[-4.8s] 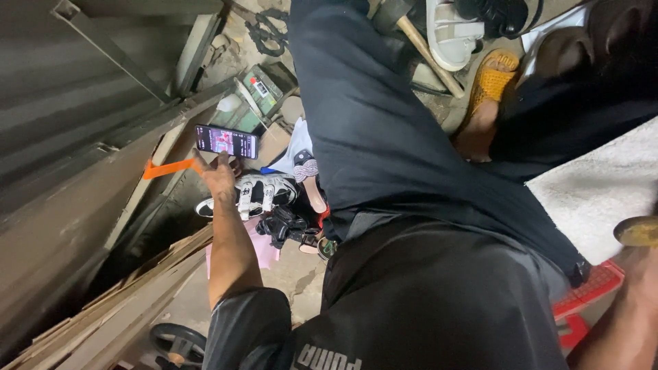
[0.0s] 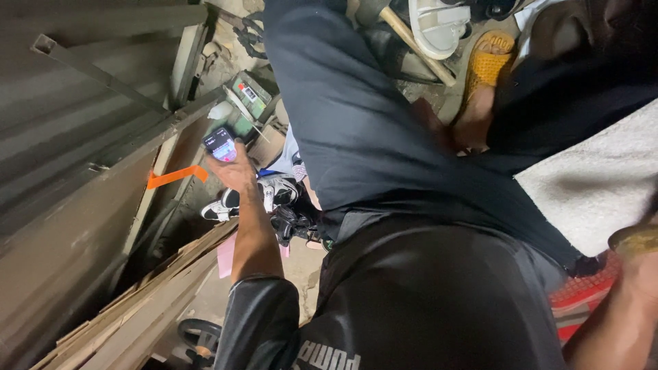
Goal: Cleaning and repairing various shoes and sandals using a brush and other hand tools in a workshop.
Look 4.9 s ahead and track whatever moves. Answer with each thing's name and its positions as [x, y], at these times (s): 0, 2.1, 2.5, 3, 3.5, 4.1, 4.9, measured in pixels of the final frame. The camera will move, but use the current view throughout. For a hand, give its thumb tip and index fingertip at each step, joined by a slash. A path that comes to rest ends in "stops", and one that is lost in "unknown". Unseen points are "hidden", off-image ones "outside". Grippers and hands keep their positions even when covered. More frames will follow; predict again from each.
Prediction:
yellow wooden shoe brush: [635, 239] outside outside outside outside outside outside
left hand: [237, 142]/[207, 149] [213, 163]/[216, 144] [223, 156]/[215, 138] [224, 132]/[209, 146] [266, 129]/[240, 127] outside outside
right hand: [642, 218]/[647, 216] outside unknown

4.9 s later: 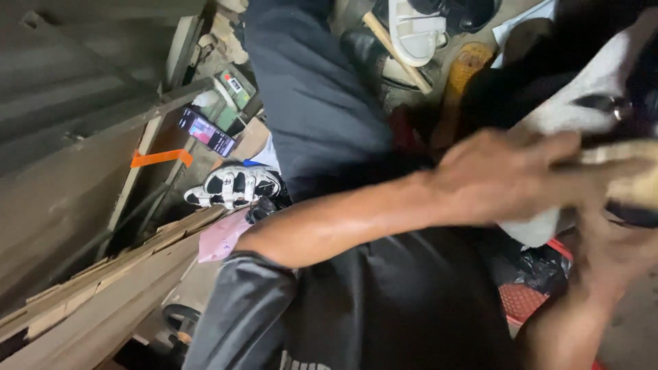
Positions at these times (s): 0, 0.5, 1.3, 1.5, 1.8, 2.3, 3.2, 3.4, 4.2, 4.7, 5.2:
yellow wooden shoe brush: [622, 170] [608, 161] outside outside [646, 188] [657, 179] outside [645, 207] [642, 193] outside outside
black strappy sandal: [635, 108] [634, 100] outside outside outside outside outside [646, 116] [644, 102] outside outside
left hand: [572, 154]/[592, 146] [575, 171]/[594, 129] [627, 1]/outside [570, 62]/[625, 47] [569, 191]/[609, 170] [571, 203]/[611, 180] [560, 195]/[614, 174] [560, 180]/[631, 192] [563, 176]/[610, 168] [579, 133]/[625, 115] [593, 154]/[634, 130]
right hand: [584, 173]/[623, 179] [590, 170]/[626, 187] [576, 173]/outside [584, 178]/outside [581, 170]/outside [591, 158]/outside [567, 156]/[653, 128] [575, 145]/[634, 125] [604, 152]/[648, 141] outside outside

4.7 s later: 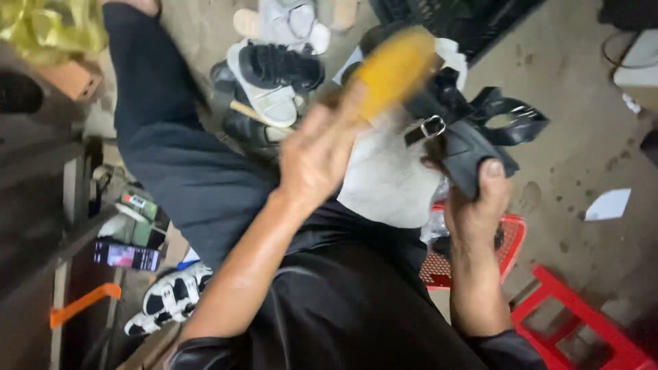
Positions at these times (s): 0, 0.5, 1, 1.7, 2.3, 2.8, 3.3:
yellow wooden shoe brush: [389, 74] [405, 111] [347, 76] [382, 31] [422, 130] [413, 93] [398, 109]
black strappy sandal: [458, 123] [460, 117] [433, 119] [433, 133] [429, 109] [423, 87] [433, 99]
left hand: [356, 144]/[368, 124] [368, 155]/[375, 132] [326, 122]/[324, 81] [360, 87]/[359, 51] [384, 164]/[397, 127] [386, 153]/[398, 120] [362, 143]/[374, 115]
right hand: [488, 164]/[477, 141] [474, 160]/[468, 141] [426, 199]/[481, 142] [444, 190]/[485, 152] [426, 171]/[478, 127] [421, 141]/[470, 105] [423, 153]/[479, 121]

